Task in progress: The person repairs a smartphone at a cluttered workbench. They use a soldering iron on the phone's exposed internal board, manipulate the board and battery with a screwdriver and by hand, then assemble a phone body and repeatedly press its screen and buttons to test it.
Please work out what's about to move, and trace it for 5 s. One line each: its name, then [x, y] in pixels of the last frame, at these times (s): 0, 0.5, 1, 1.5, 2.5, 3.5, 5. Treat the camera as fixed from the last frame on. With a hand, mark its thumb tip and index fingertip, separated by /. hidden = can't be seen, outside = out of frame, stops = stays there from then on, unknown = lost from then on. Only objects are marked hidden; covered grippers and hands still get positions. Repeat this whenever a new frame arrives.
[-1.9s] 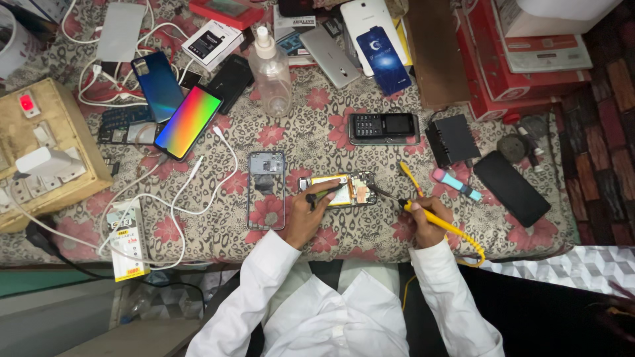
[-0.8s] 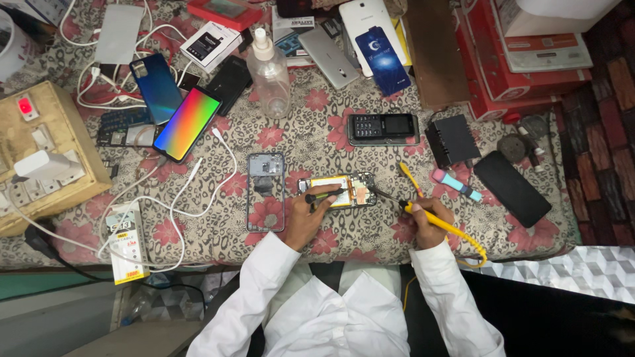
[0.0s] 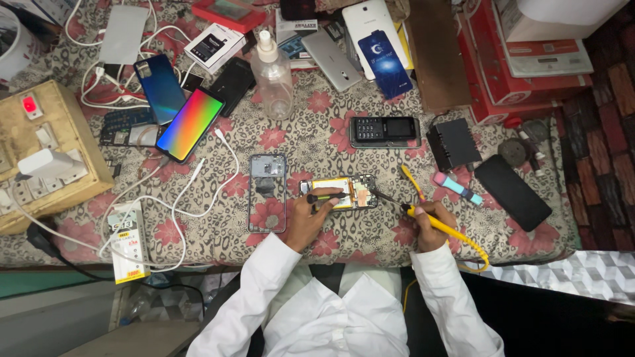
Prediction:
small black and green screwdriver: [320, 197] [322, 198] [321, 198] [322, 198] [315, 196] [136, 114] [327, 145]
blue circuit board: [128, 118] [128, 118] [128, 118] [128, 118] [128, 118] [141, 115] [339, 161]
left hand: [335, 201]/[337, 191] [335, 201]/[338, 192] [336, 201]/[337, 192] [336, 201]/[337, 193] [331, 198]/[333, 196] [132, 99]/[131, 94] [336, 151]/[336, 141]

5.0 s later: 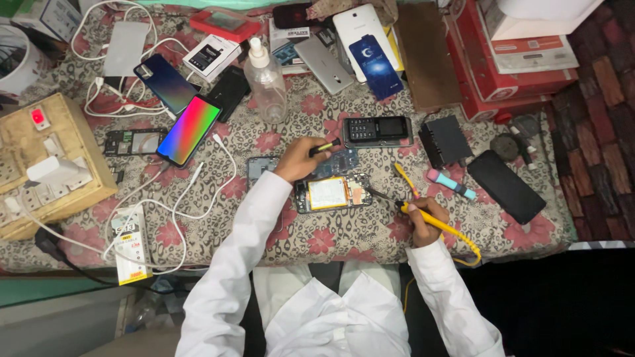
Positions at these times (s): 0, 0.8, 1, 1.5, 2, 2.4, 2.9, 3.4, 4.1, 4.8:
yellow soldering iron: [423, 215] [446, 211] [515, 213] [511, 177] [506, 173] [491, 159] [486, 155] stops
small black and green screwdriver: [323, 148] [317, 185] [306, 187] [302, 183] [302, 184] [302, 185] [302, 181] [289, 174] [252, 189] [347, 214]
gray phone mid-frame: [260, 173] [260, 173] [260, 173] [260, 173] [260, 173] [260, 173] [260, 173] [260, 173] [267, 196] [357, 186]
left hand: [332, 153]/[332, 143] [324, 187]/[322, 184] [318, 185]/[319, 181] [313, 186]/[318, 186] [313, 184]/[317, 185] [313, 185]/[316, 185] [314, 183]/[315, 184] [291, 180]/[294, 182] [252, 195]/[246, 187] [332, 199]/[342, 179]
right hand: [413, 206]/[412, 208] [440, 200]/[438, 202] [503, 194]/[502, 199] [507, 158]/[506, 166] [498, 155]/[499, 159] [489, 153]/[493, 146] [483, 155]/[491, 146] [462, 179]/[469, 166] [354, 214]/[348, 181] [395, 166]/[377, 161]

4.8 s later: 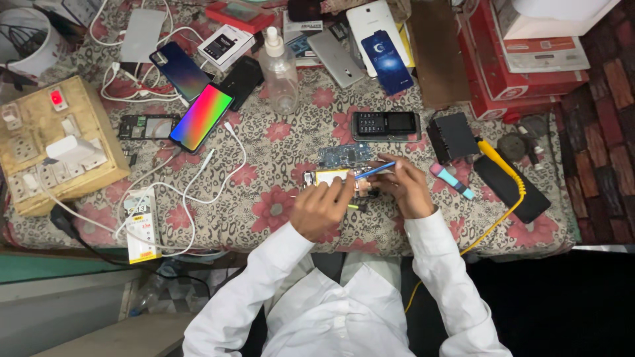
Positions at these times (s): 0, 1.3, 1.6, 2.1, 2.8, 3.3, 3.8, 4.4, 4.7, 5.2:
small black and green screwdriver: [352, 206] [314, 205] [309, 201] [308, 198] [309, 209] [297, 216] [281, 228] stops
opened phone with yellow-edged battery: [337, 181] [341, 188] [340, 186] [339, 184] [339, 182] [326, 191] [315, 199] stops
gray phone mid-frame: [365, 176] [346, 188] [344, 184] [343, 183] [342, 181] [328, 189] [318, 198] stops
left hand: [338, 191]/[349, 171] [322, 221]/[314, 174] [317, 211]/[312, 170] [318, 207]/[310, 174] [315, 201]/[313, 176] [293, 220]/[296, 187] [283, 223]/[280, 194] [277, 227]/[278, 197] [277, 226]/[278, 198] [281, 226]/[283, 188]
right hand: [401, 162]/[383, 156] [370, 213]/[367, 173] [369, 208]/[368, 169] [368, 208]/[367, 173] [367, 200]/[368, 169] [365, 195]/[358, 181] [377, 201]/[369, 185] [414, 195]/[405, 184] [398, 196]/[393, 189] [394, 188]/[393, 186]

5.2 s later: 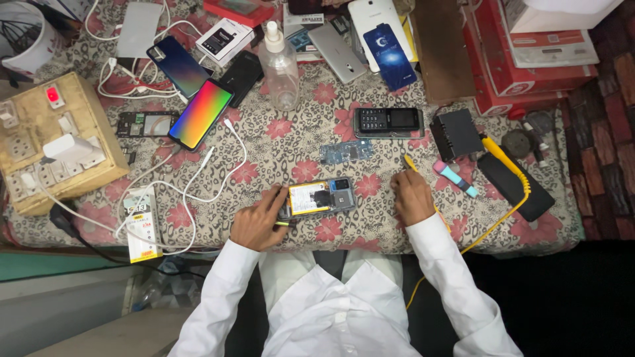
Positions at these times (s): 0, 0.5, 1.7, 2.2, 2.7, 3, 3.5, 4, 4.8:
small black and green screwdriver: [282, 224] [281, 208] [263, 183] [175, 141] [254, 150] [234, 147] [264, 150] [231, 143] [265, 153]
opened phone with yellow-edged battery: [316, 197] [316, 198] [277, 177] [189, 129] [264, 139] [240, 137] [265, 138] [232, 136] [230, 143]
gray phone mid-frame: [319, 197] [318, 198] [280, 175] [191, 126] [266, 136] [242, 134] [266, 135] [232, 133] [231, 141]
left hand: [282, 223]/[284, 185] [293, 229]/[285, 182] [280, 198]/[255, 166] [206, 149]/[165, 125] [276, 154]/[243, 139] [260, 150]/[221, 132] [282, 149]/[246, 143] [252, 141]/[214, 140] [278, 158]/[261, 140]
right hand: [396, 185]/[395, 182] [391, 187]/[388, 182] [390, 187]/[385, 183] [389, 187]/[384, 182] [389, 186]/[384, 183] [388, 186]/[383, 182] [387, 186]/[383, 182] [385, 188]/[381, 183] [481, 193]/[476, 189]

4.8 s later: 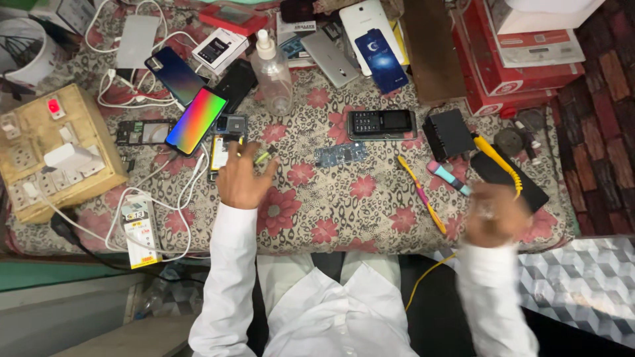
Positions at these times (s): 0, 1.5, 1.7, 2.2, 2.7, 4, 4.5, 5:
small black and green screwdriver: [262, 158] [341, 214] [346, 206] [332, 197] [311, 182] stops
black smartphone with white battery: [509, 180] [509, 180] [509, 180] [509, 180] [509, 180] [514, 168] [550, 193] [545, 190]
left hand: [275, 162]/[257, 145] [343, 210]/[343, 200] [361, 209]/[365, 208] [356, 207]/[361, 204] [336, 197]/[335, 195] [325, 196]/[324, 192] stops
right hand: [476, 192]/[471, 188] [390, 195]/[387, 190] [372, 207]/[370, 200] [368, 207]/[366, 200] [414, 198]/[418, 188] [503, 197]/[538, 160] [527, 211]/[569, 176] [539, 221]/[531, 194]

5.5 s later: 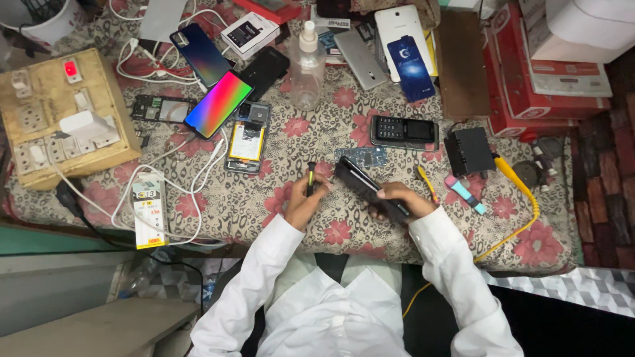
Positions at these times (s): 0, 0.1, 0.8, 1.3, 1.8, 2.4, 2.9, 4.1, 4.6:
small black and green screwdriver: [311, 178] [311, 178] [336, 198] [284, 167] [281, 165] [289, 168] [295, 172] [341, 205] [347, 217]
black smartphone with white battery: [372, 188] [372, 191] [365, 181] [365, 188] [362, 181] [364, 177] [363, 178] [362, 193] [362, 195]
iridescent blue phone back cover: hidden hidden [373, 222] [316, 204] [312, 200] [313, 198] [314, 197] [302, 187] [302, 187]
left hand: [332, 185]/[330, 181] [332, 185]/[330, 182] [346, 207]/[343, 202] [299, 180]/[297, 179] [292, 180]/[291, 177] [298, 178]/[294, 173] [300, 179]/[297, 174] [342, 212]/[344, 200] [341, 222]/[345, 207]
right hand: [382, 193]/[365, 201] [384, 189]/[366, 202] [369, 193]/[378, 172] [380, 205]/[387, 187] [365, 203]/[371, 185] [356, 193]/[364, 180] [356, 187]/[364, 174] [397, 209]/[386, 190] [394, 210]/[382, 188]

